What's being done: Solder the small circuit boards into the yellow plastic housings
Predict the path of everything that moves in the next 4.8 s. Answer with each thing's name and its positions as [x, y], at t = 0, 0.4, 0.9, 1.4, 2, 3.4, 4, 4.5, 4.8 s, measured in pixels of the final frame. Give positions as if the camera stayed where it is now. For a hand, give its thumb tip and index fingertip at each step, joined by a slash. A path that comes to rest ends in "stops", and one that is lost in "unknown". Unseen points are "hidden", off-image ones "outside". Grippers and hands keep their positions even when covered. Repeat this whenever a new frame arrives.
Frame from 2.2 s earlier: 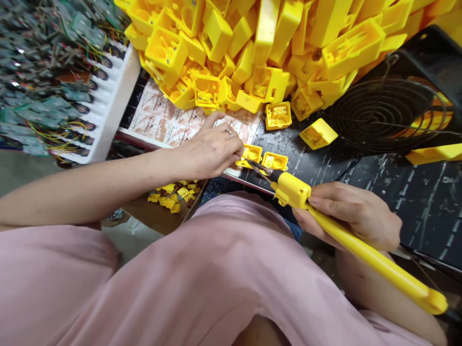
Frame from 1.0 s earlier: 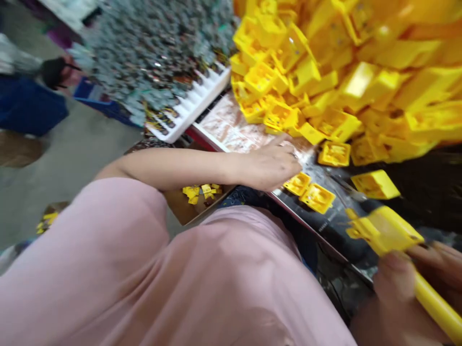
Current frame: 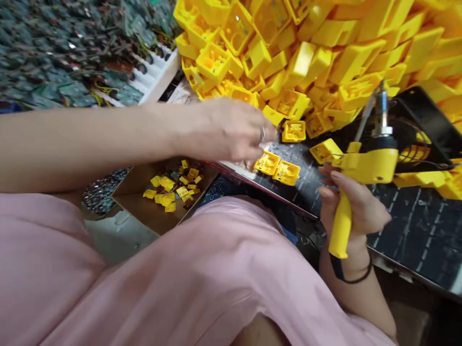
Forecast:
yellow soldering gun: [357, 173] [333, 174] [327, 166] [340, 212] [352, 212] [352, 213] [335, 210] [359, 219] [362, 185]
small green circuit board: hidden [263, 163] hidden hidden hidden [261, 174] hidden hidden hidden
left hand: [258, 148]/[252, 153] [263, 138]/[260, 134] [275, 154]/[275, 156] [274, 159]/[268, 162] [274, 161]/[268, 162] [272, 162]/[267, 164] stops
right hand: [316, 187]/[327, 173] [291, 189]/[304, 182] [288, 185]/[302, 173] [321, 215]/[348, 204] [329, 210]/[345, 217] [332, 218]/[357, 208] [322, 216]/[342, 219] [340, 225]/[350, 225] unknown

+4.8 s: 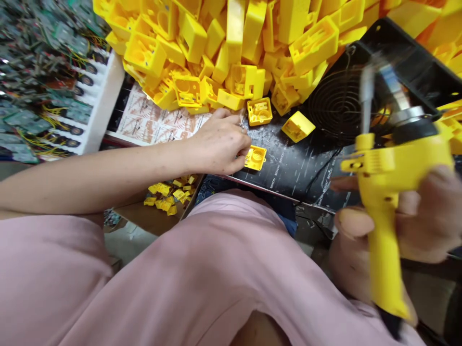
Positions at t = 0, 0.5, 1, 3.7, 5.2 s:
yellow soldering gun: [334, 161] [340, 117] [310, 151] [349, 193] [304, 184]
yellow plastic housing: [298, 126] [296, 126] [272, 165] [240, 156] [240, 154]
left hand: [242, 154]/[236, 155] [243, 161]/[253, 140] [220, 134]/[226, 134] [224, 145]/[228, 147] [228, 146]/[226, 146]

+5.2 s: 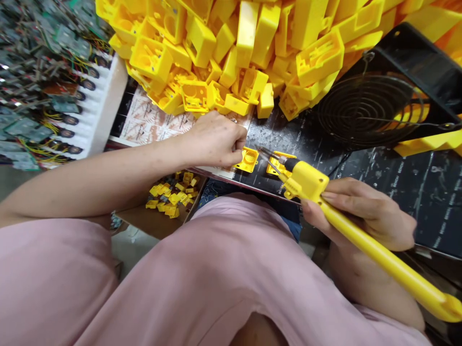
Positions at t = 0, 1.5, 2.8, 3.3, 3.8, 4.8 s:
yellow soldering gun: [318, 192] [310, 194] hidden hidden hidden [317, 147]
yellow plastic housing: [247, 160] [244, 159] [236, 161] stops
yellow plastic housing: [279, 163] [279, 163] [279, 163] hidden hidden [250, 166]
left hand: [235, 151]/[233, 151] [234, 155]/[230, 163] [235, 153]/[230, 157] [189, 113]/[201, 115] [38, 11]/[57, 23] [253, 112]/[263, 121]
right hand: [294, 198]/[319, 201] [293, 205]/[316, 184] unknown

